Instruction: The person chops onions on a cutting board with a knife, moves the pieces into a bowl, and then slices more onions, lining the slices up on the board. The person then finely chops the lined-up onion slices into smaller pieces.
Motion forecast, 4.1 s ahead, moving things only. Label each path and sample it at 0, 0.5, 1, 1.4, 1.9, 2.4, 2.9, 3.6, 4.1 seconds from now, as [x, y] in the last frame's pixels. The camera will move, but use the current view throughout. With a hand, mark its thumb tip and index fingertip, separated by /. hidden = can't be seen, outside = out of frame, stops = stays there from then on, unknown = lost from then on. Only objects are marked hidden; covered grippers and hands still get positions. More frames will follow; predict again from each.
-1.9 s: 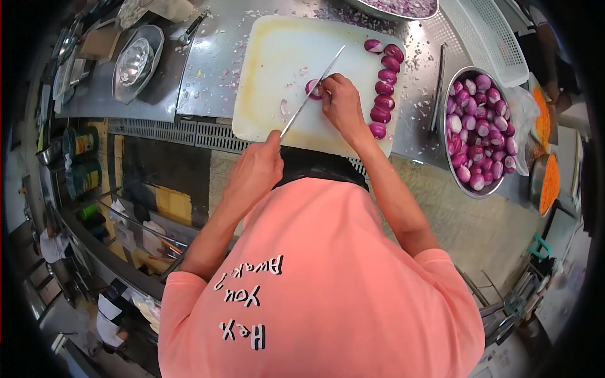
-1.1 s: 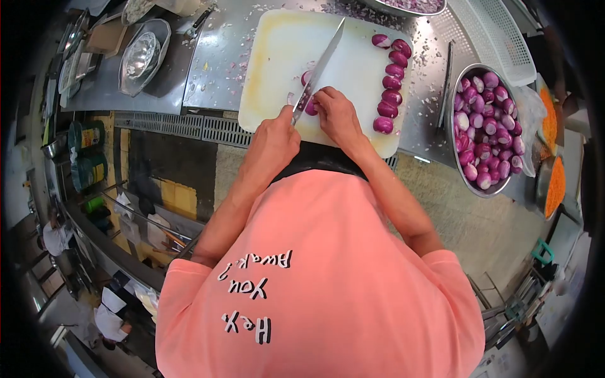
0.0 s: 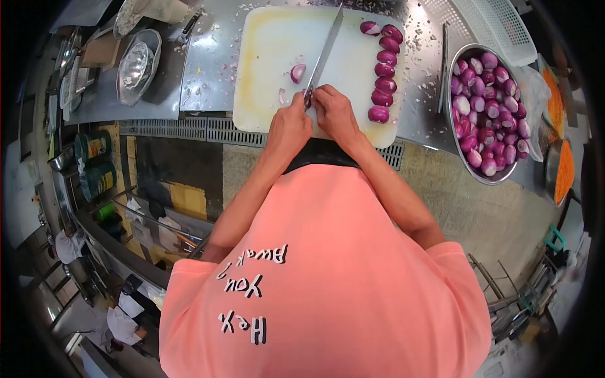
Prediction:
large kitchen knife: [323, 57] [259, 61] [261, 65] [276, 64] [292, 71] [300, 65] [308, 61] [257, 65] [259, 65]
red onion half: [310, 100] [308, 96] [354, 40] stops
red onion half: [298, 73] [298, 73] [294, 75] [299, 97] [292, 102] [293, 104] [296, 103] [291, 100] [352, 54]
left hand: [306, 111]/[301, 100] [256, 116]/[251, 111] [257, 116]/[253, 106] [270, 122]/[265, 110] [276, 129]/[271, 113] [285, 120]/[278, 112] [292, 114]/[285, 104] [254, 116]/[250, 107] [256, 119]/[253, 108]
right hand: [318, 99]/[316, 97] [304, 95]/[304, 85] [293, 77]/[290, 66] [304, 97]/[299, 91] [303, 98]/[299, 96] [304, 99]/[300, 96] [305, 101]/[302, 98] [291, 102]/[292, 94] [360, 57]/[348, 47]

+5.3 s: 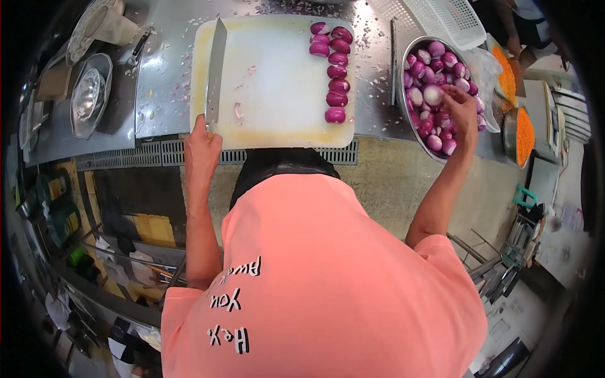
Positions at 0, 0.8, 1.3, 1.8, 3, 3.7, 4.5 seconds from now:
large kitchen knife: [215, 74] [248, 98] [256, 66] [248, 82] [265, 74] [208, 76] [222, 76]
dark red onion half: [436, 96] [266, 88] [265, 88] [255, 113] [259, 112] [264, 93] [313, 59]
dark red onion half: [429, 94] [257, 84] [245, 82] [245, 82] [245, 82] [245, 82] [258, 104]
left hand: [213, 132]/[209, 117] [229, 168]/[224, 154] [241, 116]/[235, 108] [236, 146]/[227, 133] [253, 138]/[246, 124] [213, 130]/[209, 126] [217, 135]/[211, 127]
right hand: [442, 91]/[440, 85] [271, 76]/[269, 72] [263, 96]/[261, 79] [262, 108]/[257, 102] [269, 107]/[268, 105] [269, 92]/[266, 81] [259, 110]/[258, 98]

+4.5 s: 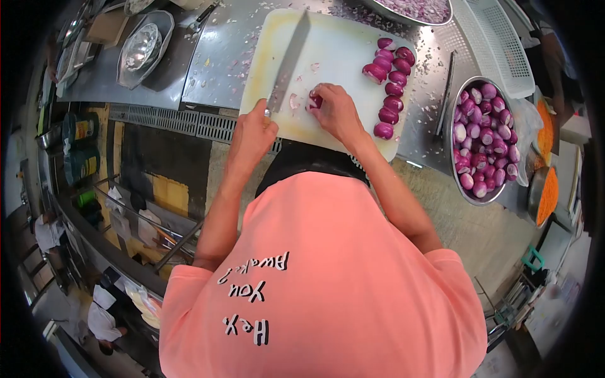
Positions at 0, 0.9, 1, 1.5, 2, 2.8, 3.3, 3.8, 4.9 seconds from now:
large kitchen knife: [287, 64] [327, 63] [327, 64] [331, 71] [291, 58] [278, 59] [278, 58] [288, 66] [307, 76]
dark red onion half: [315, 100] [312, 108] [312, 108] [313, 108] [313, 100] [372, 86] stops
light purple onion half: hidden hidden hidden hidden hidden hidden [489, 110] [321, 94] [308, 112]
light purple onion half: hidden hidden hidden hidden hidden hidden [486, 105] [314, 88] hidden
left hand: [269, 120]/[265, 109] [307, 114]/[303, 107] [305, 114]/[300, 106] [308, 127]/[302, 117] [278, 112]/[276, 100] [265, 112]/[263, 102] [261, 108]/[263, 95] [269, 125]/[263, 115] [284, 129]/[280, 117]
right hand: [314, 106]/[317, 94] [321, 104]/[318, 100] [322, 104]/[319, 100] [323, 105]/[322, 102] [319, 100]/[320, 95] [475, 106]/[482, 95] [486, 107]/[498, 108] [326, 86]/[329, 75] [313, 111]/[310, 100]

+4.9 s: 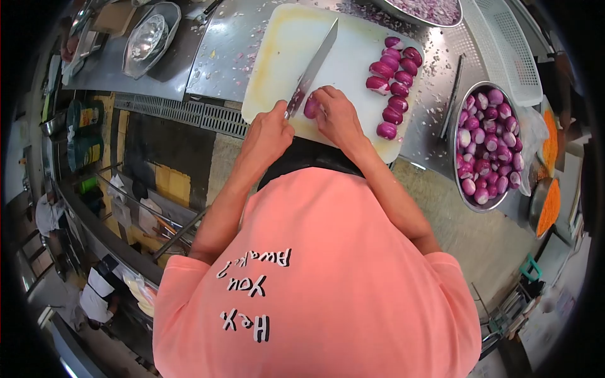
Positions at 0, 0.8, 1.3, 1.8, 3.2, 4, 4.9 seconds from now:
large kitchen knife: [311, 72] [325, 68] [331, 69] [339, 64] [300, 66] [333, 64] [314, 61]
light purple onion half: [311, 108] [313, 110] [316, 111] [320, 109] [372, 100] stops
light purple onion half: hidden [306, 80] [306, 80] [306, 80] [312, 109] stops
left hand: [286, 124]/[282, 112] [303, 123]/[295, 113] [307, 124]/[303, 116] [315, 112]/[310, 100] [279, 123]/[273, 114] [307, 118]/[302, 105] [289, 115]/[285, 103]
right hand: [316, 108]/[313, 96] [321, 106]/[318, 101] [325, 108]/[322, 103] [327, 109]/[325, 104] [315, 114]/[315, 100] [321, 108]/[321, 105] [324, 108]/[327, 104]

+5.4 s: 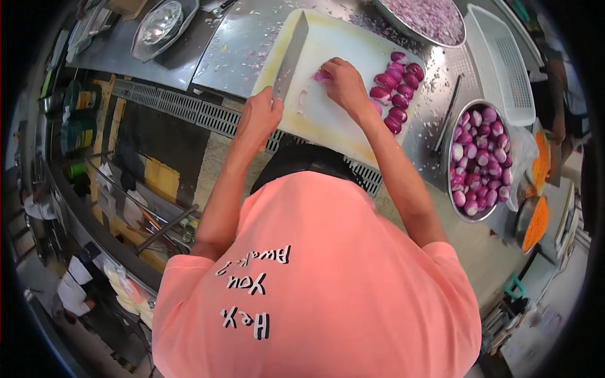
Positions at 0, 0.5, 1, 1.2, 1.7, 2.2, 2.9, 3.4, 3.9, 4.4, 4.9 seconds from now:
large kitchen knife: [289, 60] [277, 71] [280, 72] [304, 77] [307, 81] [311, 80] [320, 77] [322, 79] [326, 83] [325, 84] [311, 80]
thin pale onion scrap: [302, 98] [306, 107] [346, 97] hidden hidden hidden hidden hidden hidden hidden hidden
left hand: [277, 99]/[268, 107] [264, 112]/[261, 114] [267, 113]/[264, 109] [285, 112]/[278, 107] [286, 119]/[279, 117] [287, 118]/[281, 114] [287, 121]/[285, 111] [287, 121]/[283, 117] [285, 122]/[287, 115] [286, 119]/[286, 115] [282, 118]/[279, 113]
right hand: [331, 78]/[323, 70] [320, 108]/[312, 105] [346, 94]/[340, 90] [331, 73]/[324, 67] [330, 75]/[323, 70] [330, 75]/[325, 70] [334, 76]/[331, 72] [337, 80]/[335, 74] [338, 80]/[337, 77] [336, 81]/[336, 80] [336, 77]/[332, 73]

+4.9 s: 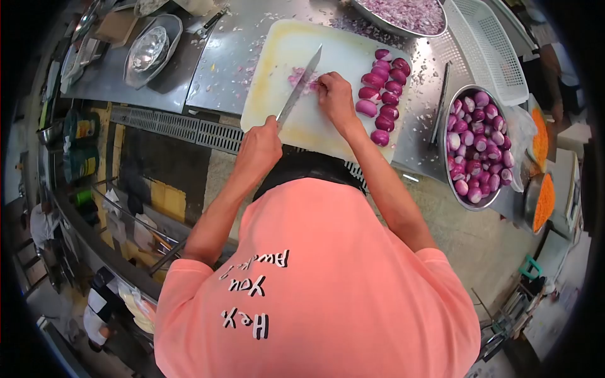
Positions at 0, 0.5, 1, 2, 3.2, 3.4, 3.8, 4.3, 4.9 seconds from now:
large kitchen knife: [298, 90] [286, 87] [303, 86] [303, 83] [317, 82] [318, 83] [317, 101] [295, 87] [313, 99]
thin pale onion scrap: hidden hidden hidden hidden hidden hidden [351, 125] [320, 92] hidden
left hand: [274, 130]/[271, 126] [268, 125]/[264, 120] [281, 125]/[277, 121] [281, 123]/[277, 118] [296, 117]/[291, 113] [295, 120]/[290, 117] [291, 133]/[288, 131] [277, 125]/[272, 121] [288, 137]/[285, 130]
right hand: [323, 84]/[318, 80] [321, 84]/[317, 80] [320, 82]/[315, 79] [320, 86]/[315, 81] [326, 89]/[324, 85] [347, 82]/[346, 78] [369, 120]/[369, 114] [327, 90]/[325, 87] [340, 89]/[336, 85]

